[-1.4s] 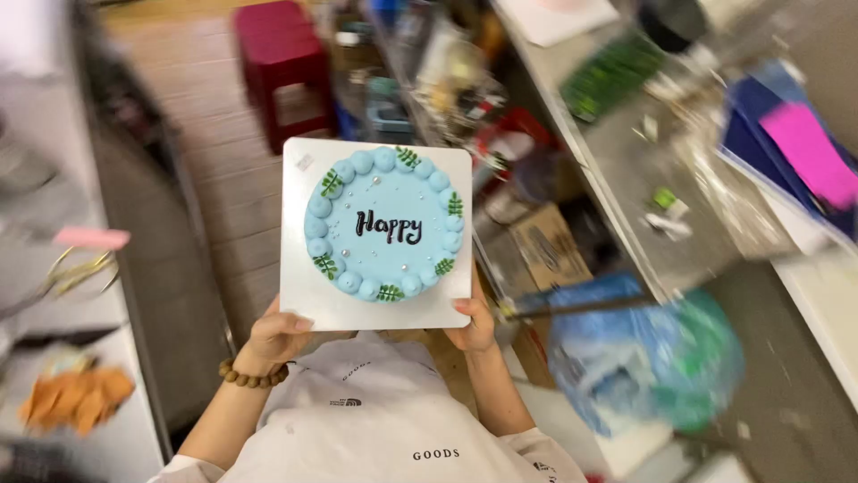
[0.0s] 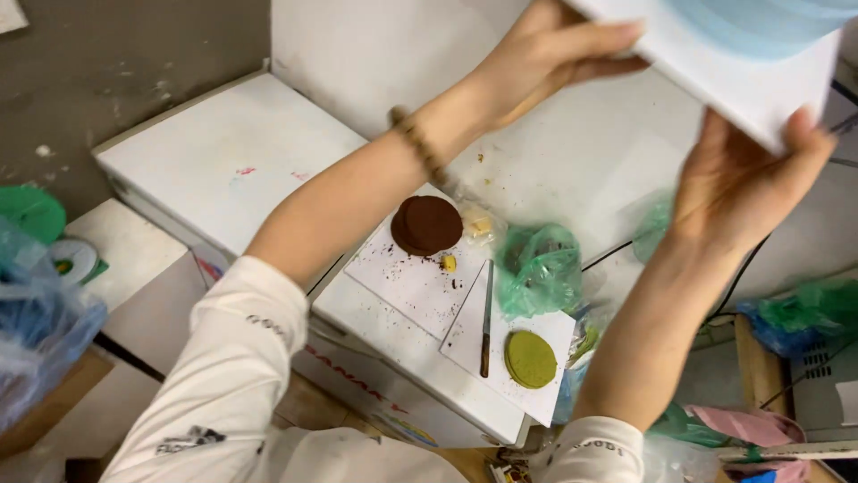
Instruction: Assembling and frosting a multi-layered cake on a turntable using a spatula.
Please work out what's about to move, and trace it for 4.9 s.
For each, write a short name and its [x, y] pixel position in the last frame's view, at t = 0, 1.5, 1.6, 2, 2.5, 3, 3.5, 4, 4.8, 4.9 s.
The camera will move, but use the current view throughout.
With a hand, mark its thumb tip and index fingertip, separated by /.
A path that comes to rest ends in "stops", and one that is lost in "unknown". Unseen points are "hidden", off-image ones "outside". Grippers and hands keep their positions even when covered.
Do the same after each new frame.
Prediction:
right hand: [803, 123]/[779, 79] [733, 45]/[756, 64] [641, 101]/[706, 77] [499, 296]/[500, 297] [588, 408]/[591, 356] outside outside outside outside outside

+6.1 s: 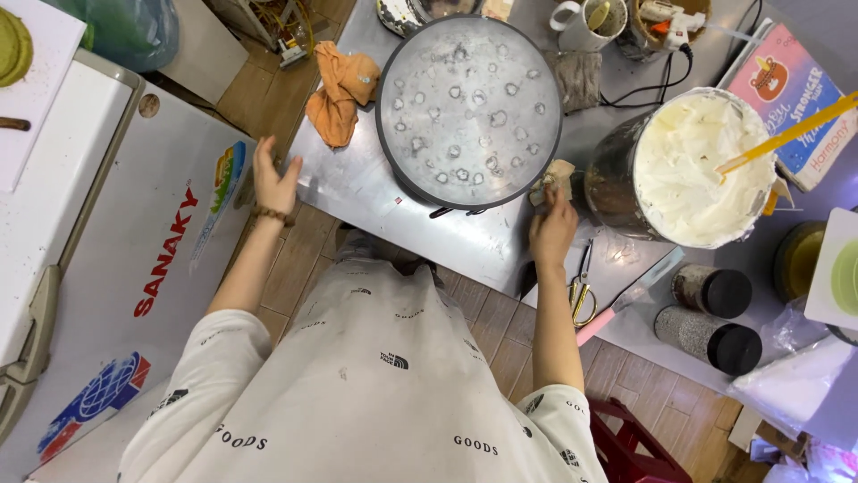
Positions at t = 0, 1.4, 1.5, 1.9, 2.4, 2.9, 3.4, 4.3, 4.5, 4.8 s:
round metal turntable: [469, 111] [469, 111] [469, 111] [469, 111] [469, 111] [469, 111] [458, 132] [447, 144] stops
translucent plastic scraper: hidden [531, 318] [540, 323] [647, 324] [563, 41] [573, 63] hidden hidden hidden hidden
left hand: [299, 158]/[271, 136] [512, 305]/[506, 288] [528, 314]/[524, 292] [461, 253]/[463, 252] [372, 279]/[377, 276] [353, 266]/[359, 263] [365, 125]/[379, 120] [256, 180]/[255, 166] [181, 180]/[181, 170] [66, 106]/[59, 91]
right hand: [542, 216]/[561, 183] [550, 329]/[565, 301] [575, 338]/[590, 313] [614, 324]/[636, 320] [559, 51]/[577, 69] [559, 89]/[575, 78] [527, 154]/[548, 141] [287, 112]/[284, 88] [212, 102]/[208, 77] [209, 60]/[220, 42]

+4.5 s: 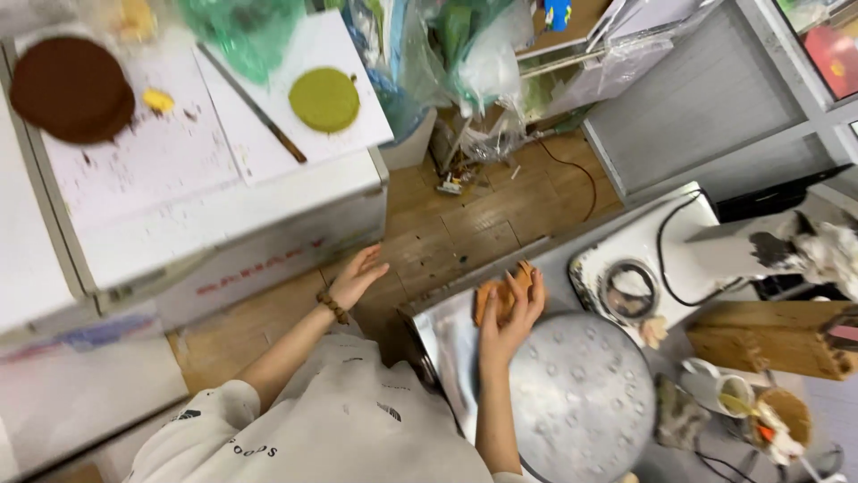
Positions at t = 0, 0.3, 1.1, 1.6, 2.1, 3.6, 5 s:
square white cake board: hidden hidden hidden hidden hidden [477, 156] [555, 182]
left hand: [384, 265]/[380, 245] [377, 180]/[377, 162] [525, 156]/[527, 143] [507, 141]/[513, 137] [510, 150]/[508, 146] [512, 156]/[511, 153] [596, 195]/[612, 185]
right hand: [496, 289]/[510, 276] [501, 243]/[516, 238] [590, 195]/[602, 194] [587, 200]/[588, 199] [553, 182]/[553, 181] [511, 165]/[513, 159] [603, 189]/[586, 195]

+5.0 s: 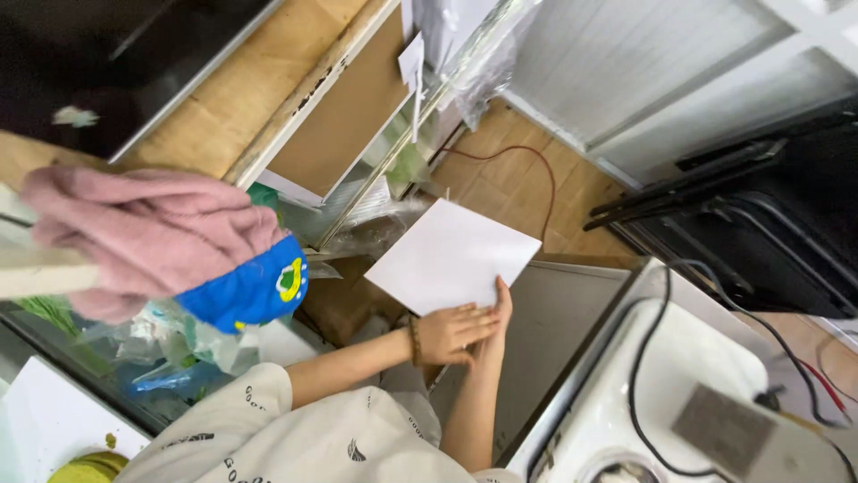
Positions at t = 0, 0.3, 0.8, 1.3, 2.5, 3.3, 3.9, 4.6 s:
square white cake board: [452, 262] [496, 283] [521, 460] outside outside outside stops
left hand: [476, 354]/[492, 323] [545, 381]/[567, 325] outside outside outside outside outside outside
right hand: [500, 278]/[488, 279] [574, 364]/[551, 323] outside outside outside outside outside outside

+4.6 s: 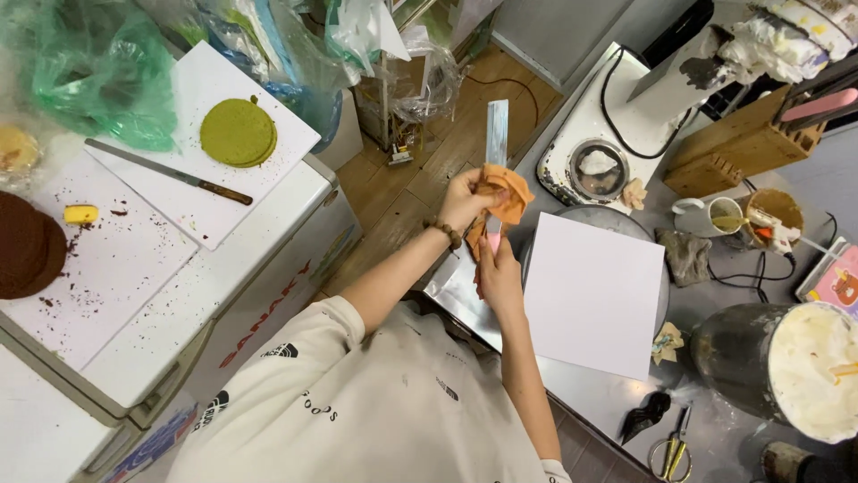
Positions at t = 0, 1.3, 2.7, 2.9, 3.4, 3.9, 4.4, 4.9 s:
orange cloth: [485, 219] [509, 267] stops
orange cloth: [505, 192] [520, 237] stops
pink-handled metal spatula: [496, 174] outside [661, 367] [662, 359] [843, 434] outside outside [680, 394]
round metal turntable: [594, 282] [594, 293] [626, 322] [619, 318] [612, 317] [619, 316] [625, 312] [603, 316]
square white cake board: [593, 295] [587, 309] [631, 341] [628, 336] [628, 338] [644, 333] [655, 337] [635, 351]
left hand: [502, 194]/[502, 178] [536, 266]/[538, 225] [548, 319]/[521, 279] [544, 319]/[517, 279] [536, 317]/[514, 277] [543, 307]/[524, 268] [550, 306]/[531, 265] [544, 321]/[514, 271]
right hand: [484, 238]/[482, 244] outside [672, 405]/[669, 386] [677, 398]/[674, 382] outside outside outside [690, 442]/[688, 414]

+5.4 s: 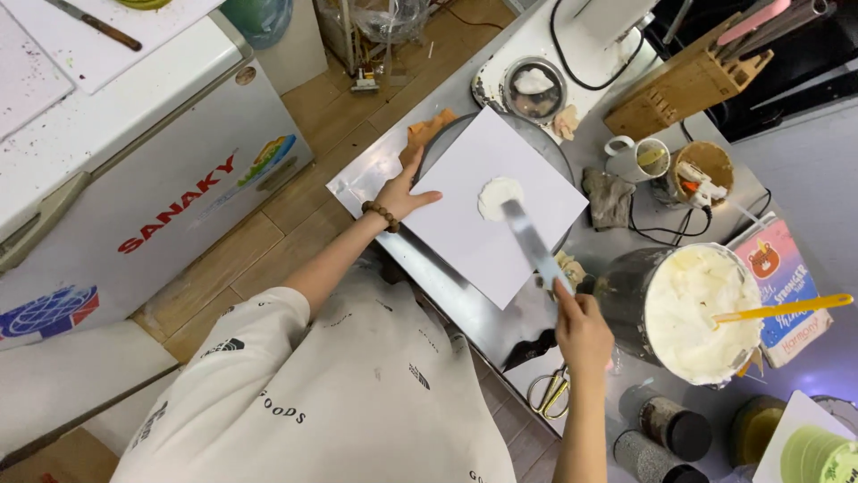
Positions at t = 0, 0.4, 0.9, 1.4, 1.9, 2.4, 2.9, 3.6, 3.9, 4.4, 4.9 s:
pink-handled metal spatula: [536, 251] [478, 229] [361, 219] [247, 181] [242, 175] [340, 147] [568, 256] [584, 261] [562, 268] [545, 281] [569, 212]
round metal turntable: [496, 196] [500, 200] [500, 200] [500, 200] [500, 200] [500, 200] [500, 200] [500, 200] [504, 200] [508, 202] [518, 197]
square white cake board: [496, 207] [464, 213] hidden hidden hidden [462, 174] [512, 195] [523, 200] [521, 203] [515, 215] [520, 211]
round chocolate cake layer: hidden hidden outside outside outside outside [459, 142] [522, 192] [526, 194] [523, 207] [527, 200]
left hand: [441, 196]/[418, 145] [417, 195]/[403, 152] [133, 128]/[142, 123] [7, 108]/[60, 118] outside outside [448, 133]/[461, 122] [511, 175]/[504, 149] [502, 246]/[521, 196] [492, 266]/[530, 194] [507, 275]/[515, 243]
right hand: [559, 303]/[556, 280] [486, 290]/[498, 260] [375, 269]/[372, 272] [264, 231]/[270, 217] [248, 225]/[255, 214] [337, 207]/[353, 183] [528, 274]/[591, 291] [528, 282]/[578, 291] [511, 287]/[563, 296] [491, 301]/[541, 304] [548, 244]/[563, 214]

